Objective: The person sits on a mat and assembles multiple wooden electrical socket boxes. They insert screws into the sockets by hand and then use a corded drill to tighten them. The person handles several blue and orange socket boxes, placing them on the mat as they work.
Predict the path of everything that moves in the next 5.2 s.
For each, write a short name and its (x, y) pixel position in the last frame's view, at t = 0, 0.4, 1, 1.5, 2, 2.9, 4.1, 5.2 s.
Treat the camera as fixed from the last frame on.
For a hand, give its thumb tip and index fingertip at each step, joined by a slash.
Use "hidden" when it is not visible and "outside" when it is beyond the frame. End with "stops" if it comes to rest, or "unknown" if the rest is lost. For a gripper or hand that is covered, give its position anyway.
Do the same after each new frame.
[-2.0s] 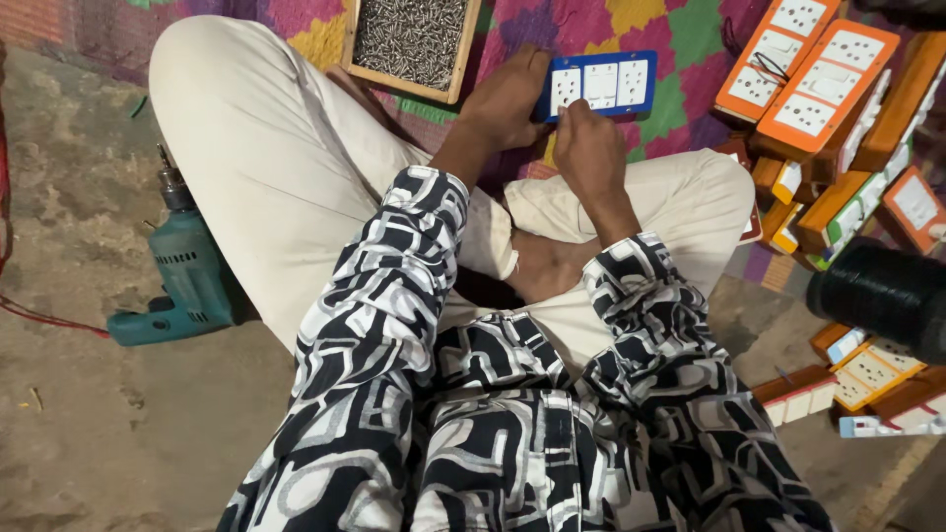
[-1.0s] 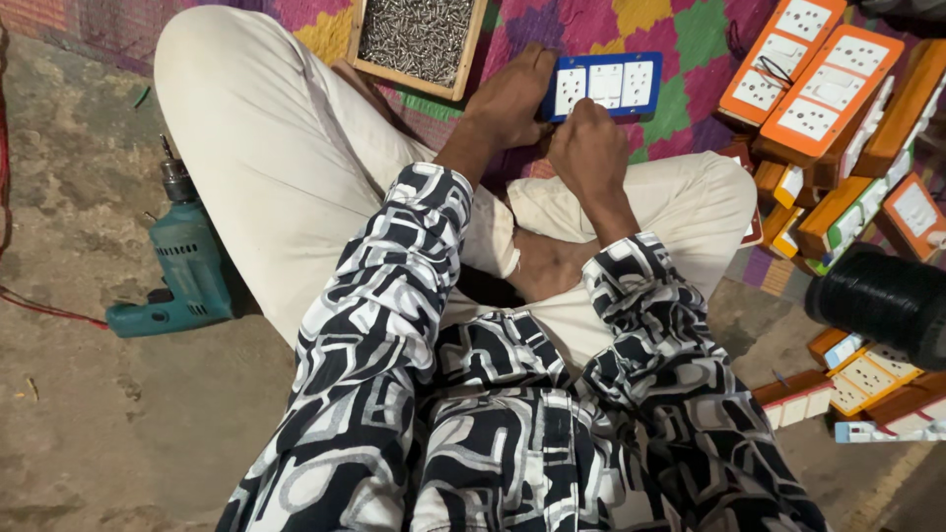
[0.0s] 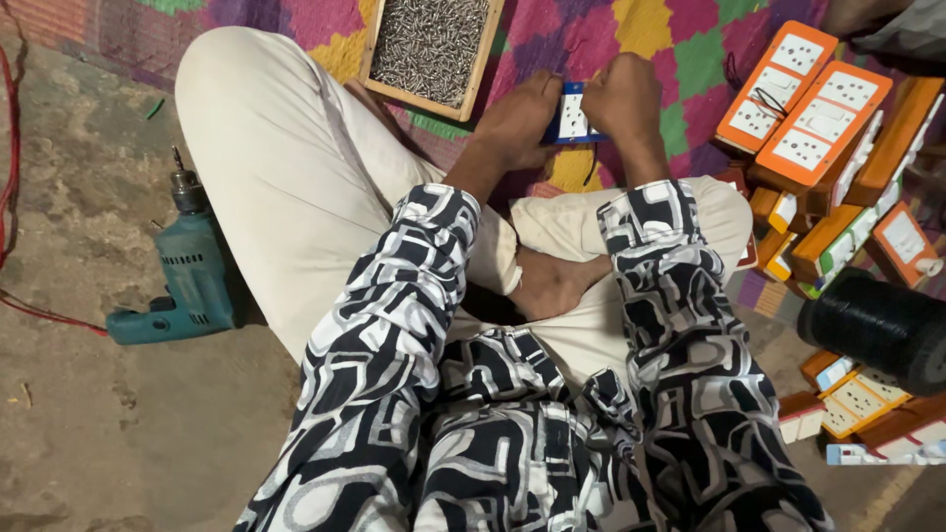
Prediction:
teal corded drill: (191, 269) (191, 269) (191, 269) (191, 269) (191, 269) (158, 270) (444, 75) (670, 245)
left hand: (554, 152)/(559, 84) (547, 151)/(560, 85) (544, 152)/(555, 77) (550, 148)/(558, 78) (556, 138)/(565, 78) (171, 149)/(142, 136) (585, 317)/outside (632, 146)/(637, 180)
right hand: (591, 81)/(602, 94) (583, 77)/(585, 79) (578, 79)/(581, 78) (571, 81)/(574, 81) (545, 75)/(552, 73) (620, 41)/(620, 43) (523, 181)/(645, 63) (657, 307)/(649, 275)

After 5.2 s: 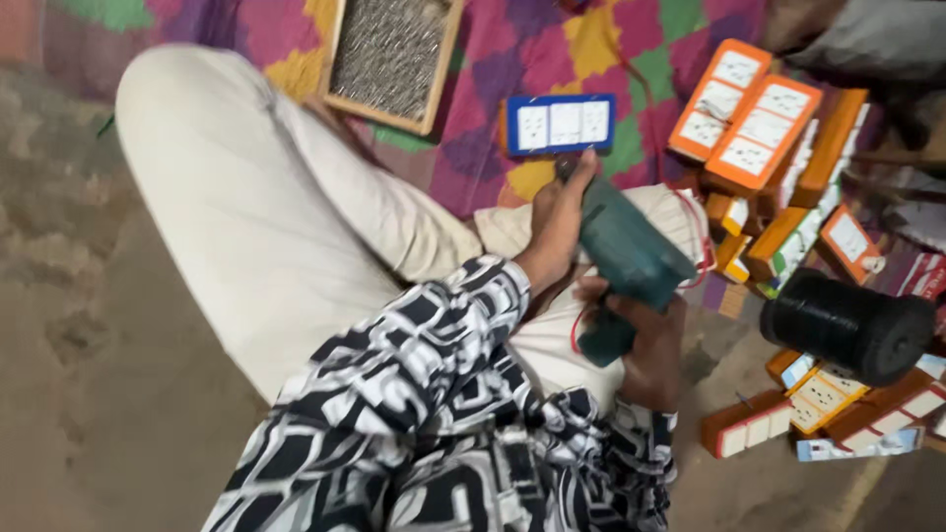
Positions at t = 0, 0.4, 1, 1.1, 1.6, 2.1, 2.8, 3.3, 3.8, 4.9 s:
teal corded drill: (628, 251) (637, 250) (632, 244) (632, 243) (638, 236) (644, 235) (645, 232) (648, 228) (666, 198) (662, 168)
left hand: (586, 160)/(593, 192) (577, 154)/(593, 172) (583, 151)/(601, 174) (582, 153)/(599, 176) (583, 150)/(595, 168) (581, 153)/(592, 168) (580, 154)/(592, 171) (581, 151)/(591, 173) (583, 144)/(592, 168) (587, 125)/(619, 167)
right hand: (615, 308)/(607, 279) (617, 306)/(605, 272) (612, 310)/(597, 271) (612, 310)/(598, 271) (614, 291)/(605, 251) (620, 288)/(613, 259) (619, 284)/(609, 254) (656, 244)/(619, 244) (709, 192)/(640, 220) (683, 138)/(645, 181)

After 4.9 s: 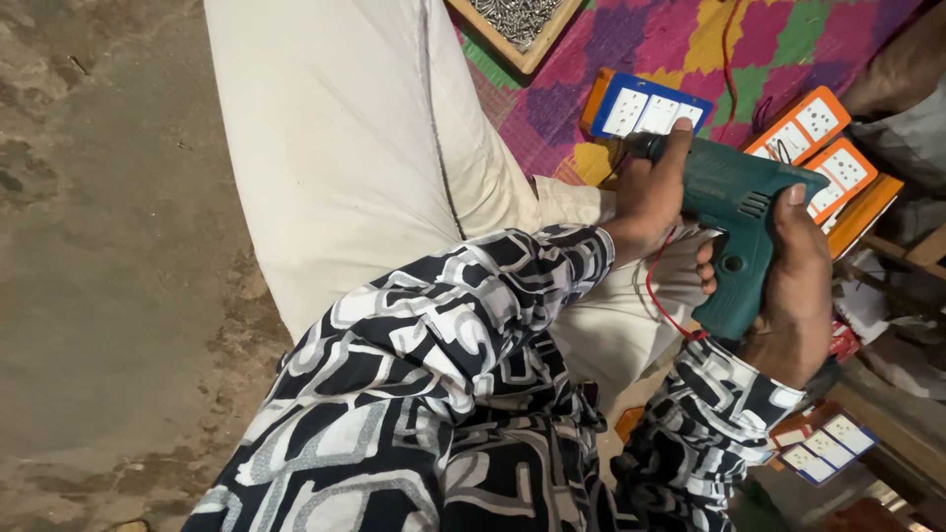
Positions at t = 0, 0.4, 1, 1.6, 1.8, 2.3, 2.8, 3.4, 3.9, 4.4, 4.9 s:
teal corded drill: (727, 192) (723, 191) (714, 186) (716, 209) (715, 210) (740, 180) (734, 174) (734, 168) (746, 153) (802, 104) (770, 118)
left hand: (686, 124)/(683, 175) (668, 125)/(669, 161) (654, 124)/(667, 175) (658, 132)/(640, 167) (626, 119)/(616, 70) (594, 135)/(610, 73) (598, 117)/(603, 73) (601, 114)/(610, 73) (596, 118)/(609, 78) (596, 119)/(609, 79) (592, 127)/(612, 80)
right hand: (806, 184)/(727, 205) (786, 185)/(719, 203) (773, 183)/(715, 196) (704, 243)/(714, 213) (702, 247)/(723, 208) (731, 223)/(808, 184) (729, 214)/(840, 168) (722, 207)/(839, 162) (741, 204)/(859, 141) (813, 134)/(828, 105) (771, 156)/(847, 79)

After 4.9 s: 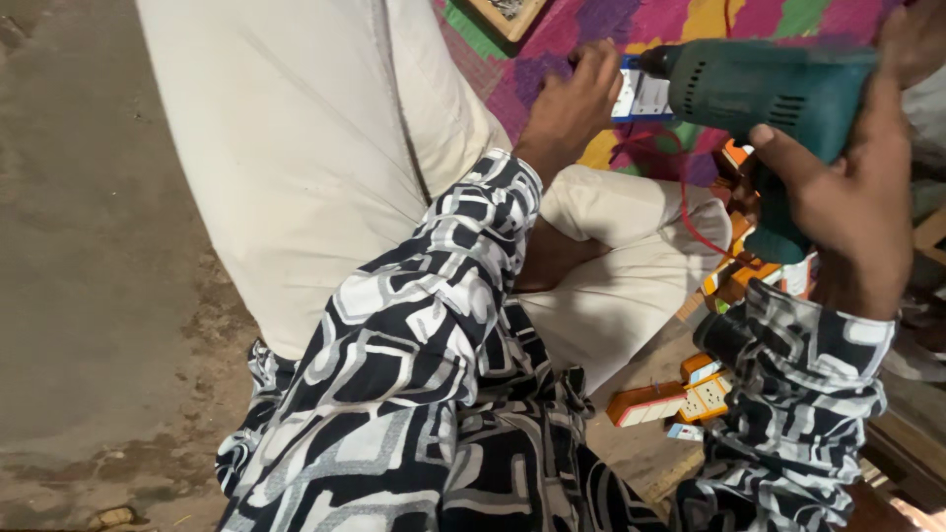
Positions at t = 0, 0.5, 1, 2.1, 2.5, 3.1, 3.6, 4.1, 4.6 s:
blue-faced wooden socket box: (647, 90) (643, 88) (647, 85) (616, 103) stops
teal corded drill: (769, 93) (742, 89) (752, 166) (728, 175) (736, 175) (741, 168) (749, 160) (761, 148) (766, 136)
left hand: (583, 102)/(604, 50) (595, 121)/(606, 34) (577, 131)/(607, 49) (553, 126)/(584, 59) (557, 126)/(585, 62) (559, 127)/(587, 63) (559, 128)/(586, 66) (553, 121)/(587, 56) (552, 125)/(586, 70)
right hand: (768, 135)/(853, 50) (734, 136)/(840, 21) (753, 205)/(791, 166) (712, 207)/(814, 174) (720, 208)/(822, 174) (730, 201)/(837, 165) (734, 193)/(845, 151) (744, 177)/(799, 149) (752, 168)/(807, 132)

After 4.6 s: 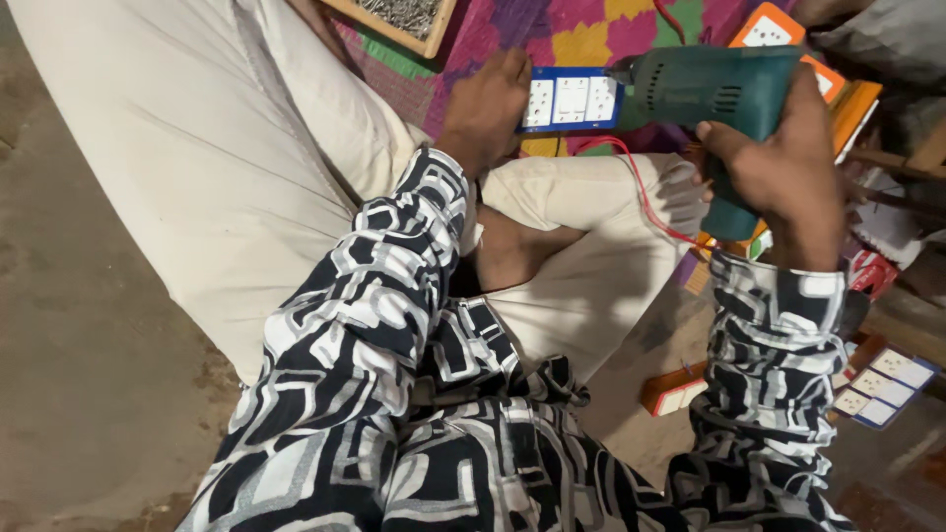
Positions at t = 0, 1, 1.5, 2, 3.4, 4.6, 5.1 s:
blue-faced wooden socket box: (568, 99) (567, 96) (568, 98) (568, 98) (571, 101) (615, 71) (731, 176)
teal corded drill: (709, 92) (686, 205) (687, 202) (689, 199) (695, 173) (628, 55) (628, 55)
left hand: (509, 129)/(527, 70) (524, 134)/(533, 61) (524, 134)/(536, 60) (523, 135)/(535, 62) (522, 130)/(538, 72) outside (609, 184)/outside
right hand: (703, 127)/(751, 78) (676, 239)/(750, 182) (678, 235)/(753, 179) (681, 232)/(759, 181) (684, 201)/(721, 165) (616, 85)/(638, 78) (596, 275)/(692, 149)

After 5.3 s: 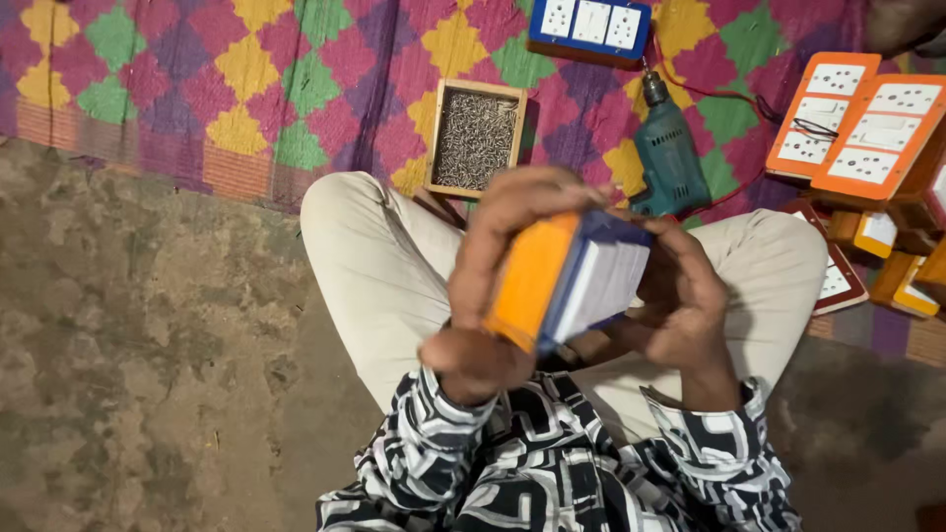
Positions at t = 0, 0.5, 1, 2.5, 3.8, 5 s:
blue-faced wooden socket box: (569, 278) (586, 301) (547, 271) (524, 56) (375, 52) (375, 52)
blue-faced wooden socket box: (588, 27) (588, 27) (588, 27) (588, 27) (580, 82) (556, 45)
left hand: (415, 359)/(568, 193) (458, 366)/(599, 227) (465, 187)/(525, 151) (574, 170)/(557, 162) (519, 153)/(525, 159) (504, 172)/(482, 177)
right hand: (599, 315)/(640, 215) (605, 309)/(651, 209) (543, 379)/(683, 298) (553, 116)/(573, 37) (557, 119)/(612, 83) (682, 74)/(730, 55)

